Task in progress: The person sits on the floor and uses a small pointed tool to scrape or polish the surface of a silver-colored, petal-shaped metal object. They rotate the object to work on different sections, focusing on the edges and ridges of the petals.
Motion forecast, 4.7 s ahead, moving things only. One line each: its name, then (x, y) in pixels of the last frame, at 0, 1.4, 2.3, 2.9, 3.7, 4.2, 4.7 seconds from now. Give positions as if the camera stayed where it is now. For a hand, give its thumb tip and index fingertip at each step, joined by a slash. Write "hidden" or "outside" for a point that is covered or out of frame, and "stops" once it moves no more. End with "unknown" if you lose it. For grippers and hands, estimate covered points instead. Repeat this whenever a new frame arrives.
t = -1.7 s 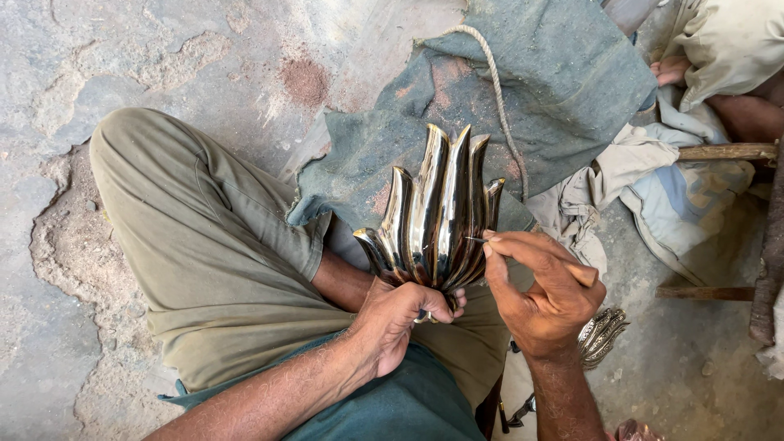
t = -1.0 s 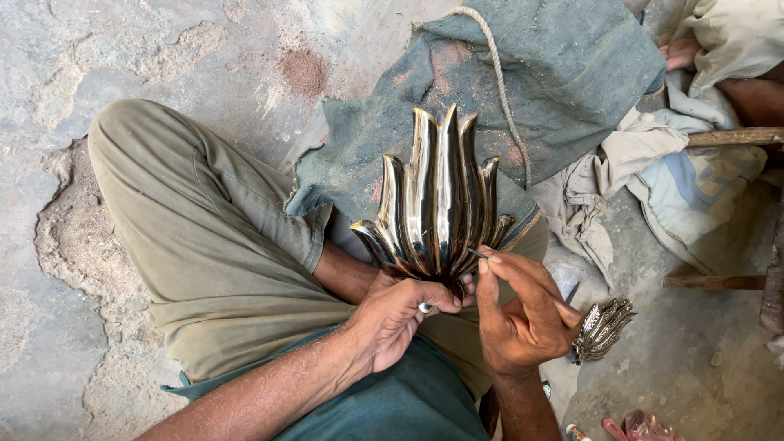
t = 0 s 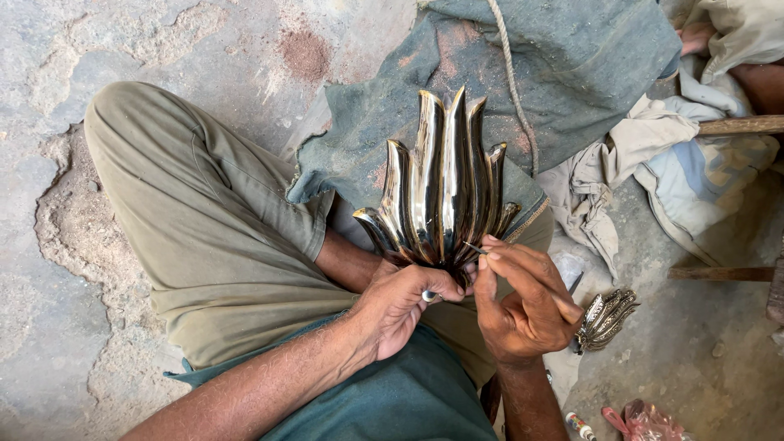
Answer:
silver petal-shaped metal ornament: (441, 190) (438, 206) (443, 206) (447, 207) (451, 204) (450, 203) (449, 198)
small pointed tool with wooden handle: (523, 278) (558, 156) (555, 145) (556, 153) (559, 192) stops
left hand: (455, 289)/(457, 271) (434, 292)/(441, 294) (427, 280)/(454, 288) (438, 283)/(455, 287) (431, 287)/(448, 279) (436, 273)/(450, 263) (443, 275)/(453, 265)
right hand: (484, 257)/(493, 255) (509, 153)/(520, 144) (503, 141)/(518, 126) (507, 156)/(514, 140) (510, 185)/(522, 175) (510, 184)/(521, 171) (507, 193)/(514, 182)

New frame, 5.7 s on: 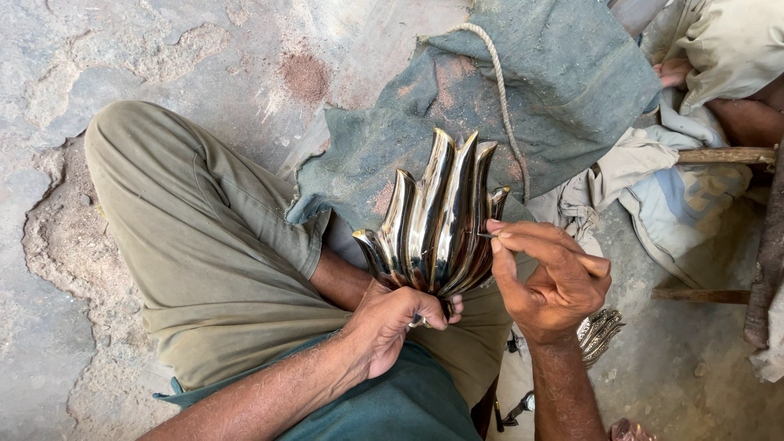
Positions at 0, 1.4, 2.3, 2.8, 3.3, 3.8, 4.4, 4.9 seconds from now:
silver petal-shaped metal ornament: (437, 220) (431, 212) (432, 211) (426, 211) (428, 226) stops
small pointed tool with wooden handle: (543, 250) (524, 283) (523, 289) (509, 307) (552, 236) (541, 212) (534, 209) (537, 218)
left hand: (425, 295)/(444, 294) (433, 305)/(439, 306) (432, 306)/(439, 308) (432, 308)/(439, 298) (418, 320)/(440, 305) stops
right hand: (496, 244)/(506, 235) (484, 265)/(496, 258) (483, 269)/(494, 267) (469, 288)/(479, 287) (506, 224)/(523, 215) (495, 201)/(508, 190) (491, 197)/(503, 185) (491, 211)/(505, 201)

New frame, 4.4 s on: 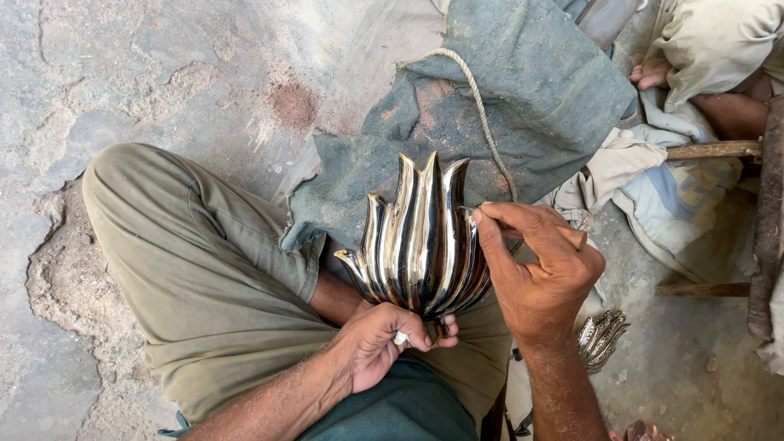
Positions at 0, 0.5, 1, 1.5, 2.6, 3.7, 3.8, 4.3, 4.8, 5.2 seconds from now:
silver petal-shaped metal ornament: (421, 243) (421, 242) (421, 240) (417, 239) (418, 234) (418, 231) (418, 230) (418, 228) stops
small pointed tool with wooden handle: (524, 224) (528, 233) (531, 242) (530, 241) (527, 278) (518, 303) (518, 303) (519, 298) (516, 306) (512, 318)
left hand: (424, 333)/(438, 325) (425, 332)/(439, 321) (425, 334)/(441, 320) (424, 333)/(430, 327) (426, 321)/(423, 324) (426, 318)/(433, 316) (426, 319)/(432, 314) (427, 317)/(432, 314) (429, 321)/(440, 314) (430, 325)/(427, 317)
right hand: (482, 214)/(491, 203) (484, 228)/(495, 218) (485, 240)/(497, 228) (484, 238)/(498, 226) (486, 264)/(500, 259) (480, 286)/(495, 282) (479, 285)/(497, 280) (478, 280)/(497, 277) (476, 290)/(489, 291) (474, 298)/(486, 300)

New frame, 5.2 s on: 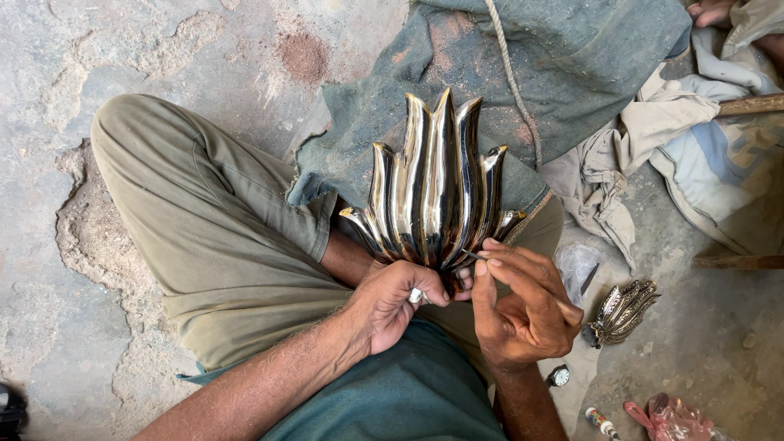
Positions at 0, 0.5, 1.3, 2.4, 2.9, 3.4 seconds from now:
silver petal-shaped metal ornament: (436, 190) (437, 191) (465, 228) (475, 195) (466, 194) (457, 188)
small pointed tool with wooden handle: (523, 283) (514, 292) (524, 294) (618, 165) (596, 134) (592, 129)
left hand: (440, 292)/(436, 284) (437, 292)/(435, 286) (390, 223)/(384, 183) (575, 71)/(514, 110) (560, 57)/(506, 104) (557, 56)/(509, 101)
right hand: (483, 262)/(494, 264) (476, 271)/(487, 275) (487, 286)/(500, 282) (556, 166)/(576, 152) (536, 143)/(553, 127) (532, 135)/(546, 119)

